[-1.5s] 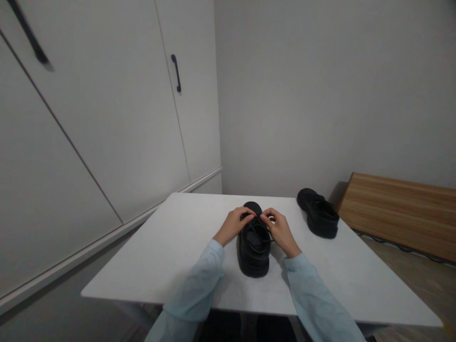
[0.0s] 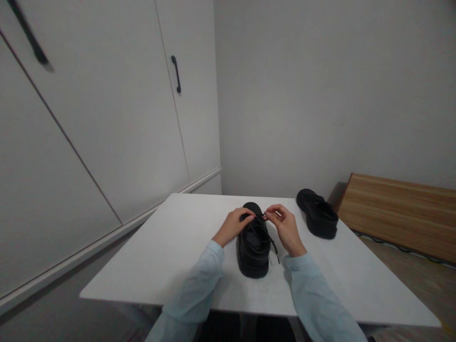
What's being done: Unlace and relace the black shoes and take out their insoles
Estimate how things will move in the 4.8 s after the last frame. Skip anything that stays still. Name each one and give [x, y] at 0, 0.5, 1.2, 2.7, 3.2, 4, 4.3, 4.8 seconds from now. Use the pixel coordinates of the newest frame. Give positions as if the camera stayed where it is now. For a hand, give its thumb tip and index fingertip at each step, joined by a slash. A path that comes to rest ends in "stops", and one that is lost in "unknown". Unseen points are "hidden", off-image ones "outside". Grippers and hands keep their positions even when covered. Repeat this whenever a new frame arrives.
right hand: [265, 213]/[269, 212] [265, 219]/[263, 213] [267, 217]/[267, 218] [263, 218]/[258, 214] stops

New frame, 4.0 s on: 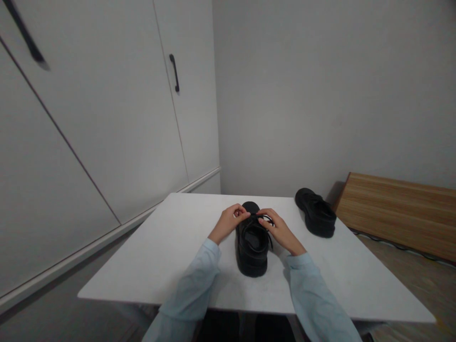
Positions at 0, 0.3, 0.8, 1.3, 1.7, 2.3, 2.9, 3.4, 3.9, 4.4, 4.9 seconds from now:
black shoelace: [254, 219] [254, 219] [254, 219] [252, 219] [252, 218] [251, 218] [248, 215] [248, 215] [247, 214] [246, 212] [252, 217]
left hand: [250, 214]/[247, 216] [252, 219]/[248, 220] [252, 213]/[249, 215] [250, 214]/[245, 210] [249, 216]/[246, 211] [248, 224]/[247, 216] [241, 209]/[239, 205] [239, 206]/[234, 201] [239, 205]/[236, 203] [237, 204]/[236, 202] [243, 209]/[246, 210]

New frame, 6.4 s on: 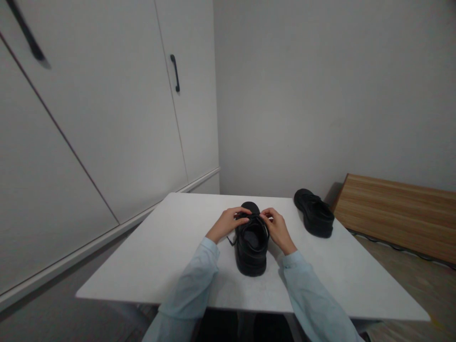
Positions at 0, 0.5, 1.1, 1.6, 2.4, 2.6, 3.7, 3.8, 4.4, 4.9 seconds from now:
left hand: [250, 220]/[252, 215] [249, 220]/[252, 215] [249, 218]/[252, 215] [252, 226]/[253, 214] stops
right hand: [261, 214]/[261, 217] [260, 216]/[260, 216] [262, 214]/[261, 216] [261, 216]/[261, 217] [262, 213]/[263, 214] [263, 215]/[264, 210] [264, 217]/[264, 215] [264, 218]/[262, 216] [264, 220]/[265, 220] [271, 213]/[273, 214]

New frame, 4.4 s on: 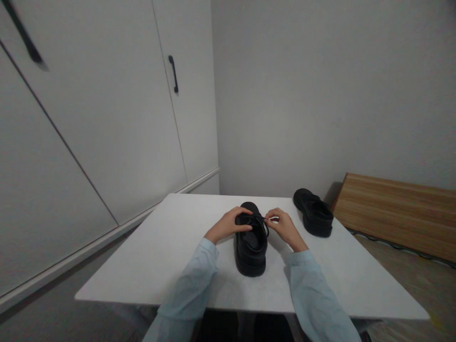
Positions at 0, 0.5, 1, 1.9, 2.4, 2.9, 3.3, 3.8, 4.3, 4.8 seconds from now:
black shoelace: [264, 220] [265, 216] [265, 216] [267, 212] [258, 219] [253, 218] [253, 217] stops
left hand: [252, 229]/[253, 215] [252, 228]/[253, 215] [251, 229]/[253, 215] [252, 228]/[252, 215] [246, 214]/[246, 212] [247, 217]/[244, 218] [245, 214]/[244, 217] [246, 216]/[242, 214] [245, 213]/[243, 215] [246, 212]/[243, 209]
right hand: [265, 219]/[265, 220] [271, 212]/[273, 213] [274, 210]/[276, 212] [280, 210]/[284, 205] [263, 218]/[263, 204] [255, 228]/[256, 212] stops

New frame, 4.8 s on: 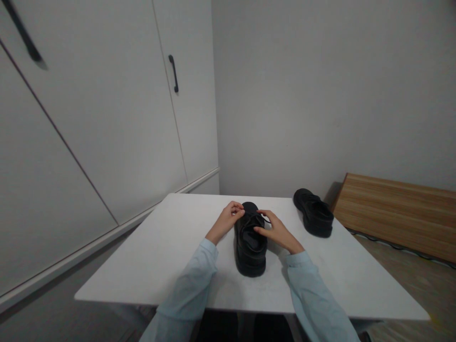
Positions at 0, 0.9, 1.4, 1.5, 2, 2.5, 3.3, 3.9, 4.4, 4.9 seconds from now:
black shoelace: [252, 215] [251, 214] [253, 215] [252, 215] [249, 215] [247, 215] [244, 210] [245, 213] [254, 219] [260, 219]
left hand: [246, 212]/[242, 210] [245, 211]/[243, 209] [245, 212]/[246, 212] [244, 210]/[243, 212] [238, 214]/[245, 213] [239, 214]/[239, 209] [234, 202]/[228, 198] [236, 204]/[238, 209] [244, 211]/[245, 222] [245, 215]/[251, 210]
right hand: [256, 228]/[256, 212] [257, 227]/[256, 212] [256, 225]/[258, 209] [257, 224]/[259, 208] [258, 225]/[261, 207] [259, 225]/[261, 209] [259, 226]/[260, 211] [260, 217]/[259, 212] [263, 216]/[263, 216] [264, 215]/[264, 217]

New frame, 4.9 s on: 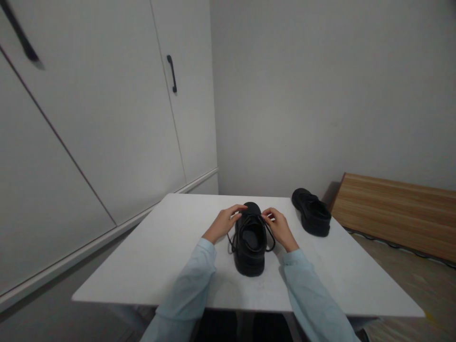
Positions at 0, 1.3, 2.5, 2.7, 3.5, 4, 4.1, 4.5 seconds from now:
left hand: [243, 215]/[249, 209] [250, 228]/[250, 210] stops

